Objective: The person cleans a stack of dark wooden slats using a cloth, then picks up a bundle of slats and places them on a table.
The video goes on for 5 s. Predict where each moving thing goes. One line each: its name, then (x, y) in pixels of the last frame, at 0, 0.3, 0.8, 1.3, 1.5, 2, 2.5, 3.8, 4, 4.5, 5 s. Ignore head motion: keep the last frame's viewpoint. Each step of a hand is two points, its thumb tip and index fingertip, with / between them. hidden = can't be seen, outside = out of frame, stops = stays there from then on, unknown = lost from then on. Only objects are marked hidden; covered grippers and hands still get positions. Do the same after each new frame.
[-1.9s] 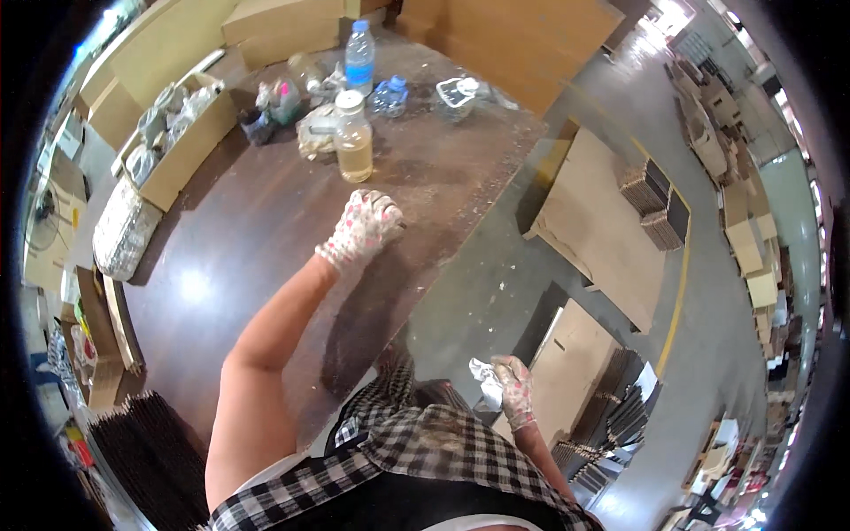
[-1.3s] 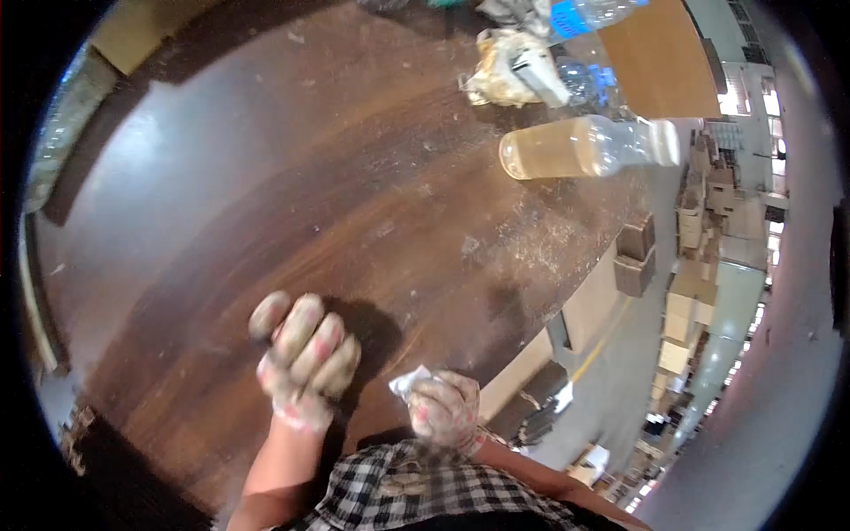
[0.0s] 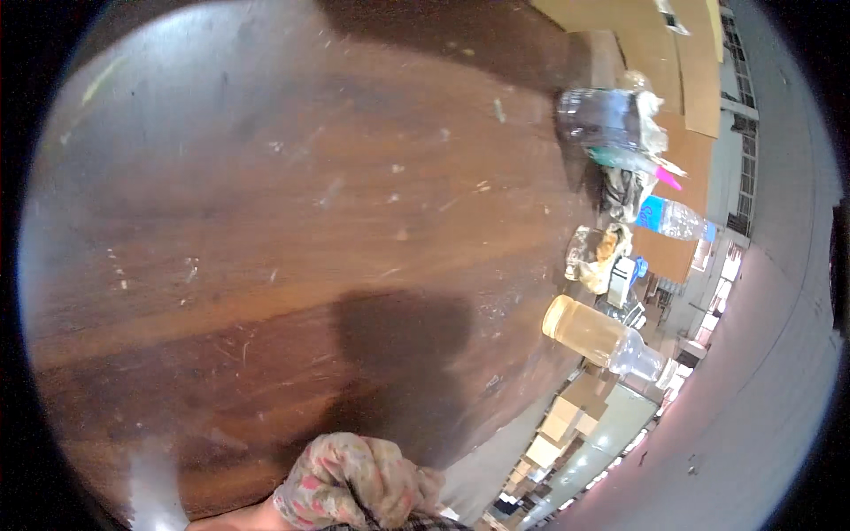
white cloth: (449, 514) (443, 507) (383, 455) (396, 452) (392, 459) (428, 483) (215, 453) (463, 470) (466, 481) (531, 448) (519, 499)
small metal blade: hidden hidden hidden hidden (495, 512) (445, 528) (405, 514) (505, 372) (527, 370) hidden hidden
left hand: (343, 513)/(364, 510) (353, 514)/(369, 505) (411, 490)/(397, 465) (481, 528)/(478, 506) outside/(467, 528) outside outside/(396, 525) (516, 367)/(511, 339) (475, 420)/(483, 384) (512, 420)/(552, 397) (427, 472)/(434, 463)
right hand: (375, 486)/(379, 481) (372, 486)/(374, 483) (395, 490)/(395, 482) (411, 452)/(423, 442) (417, 452)/(432, 441) (448, 407)/(447, 393) (289, 285)/(270, 252) (463, 452)/(466, 442) (466, 464)/(470, 454) (457, 469)/(453, 459) (374, 467)/(369, 458)

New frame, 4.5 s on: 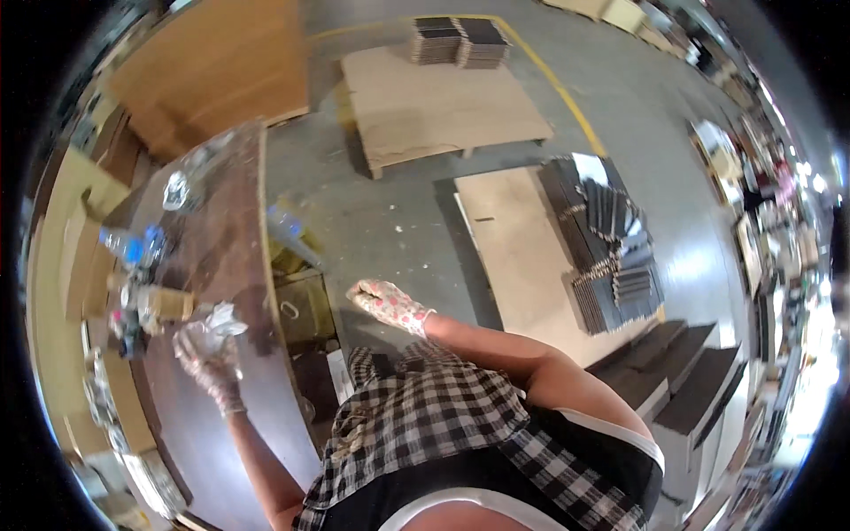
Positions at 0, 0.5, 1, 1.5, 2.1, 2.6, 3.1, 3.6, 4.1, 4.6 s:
left hand: (217, 336)/(188, 328) (431, 290)/(433, 271) (544, 261)/(544, 257) (557, 272)/(544, 279) (570, 267)/(563, 273) (570, 269)/(568, 273) (566, 267)/(566, 275) (581, 269)/(575, 275) (578, 270)/(569, 273) (587, 266)/(576, 273)
right hand: (357, 300)/(354, 298) (486, 311)/(483, 310) (535, 393)/(528, 393) (590, 375)/(579, 376) (591, 345)/(584, 340) (585, 345)/(578, 342) (576, 347)/(568, 344) (603, 346)/(597, 341) (606, 336)/(601, 335) (604, 333)/(597, 330)

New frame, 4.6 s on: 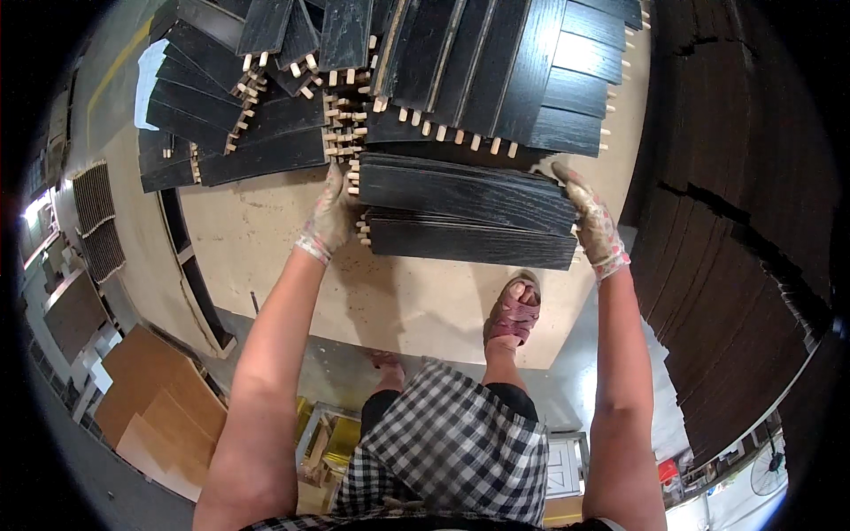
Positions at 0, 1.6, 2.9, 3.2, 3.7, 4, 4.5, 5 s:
bundle of dark wooden slats: (467, 212) (459, 257) outside outside outside outside outside outside
single dark wooden slat: (471, 244) (454, 290) outside outside outside outside outside outside
left hand: (339, 161)/(369, 157) (354, 194)/(378, 203) outside outside outside outside outside outside
right hand: (572, 185)/(554, 171) (569, 227)/(552, 212) outside outside outside outside outside outside

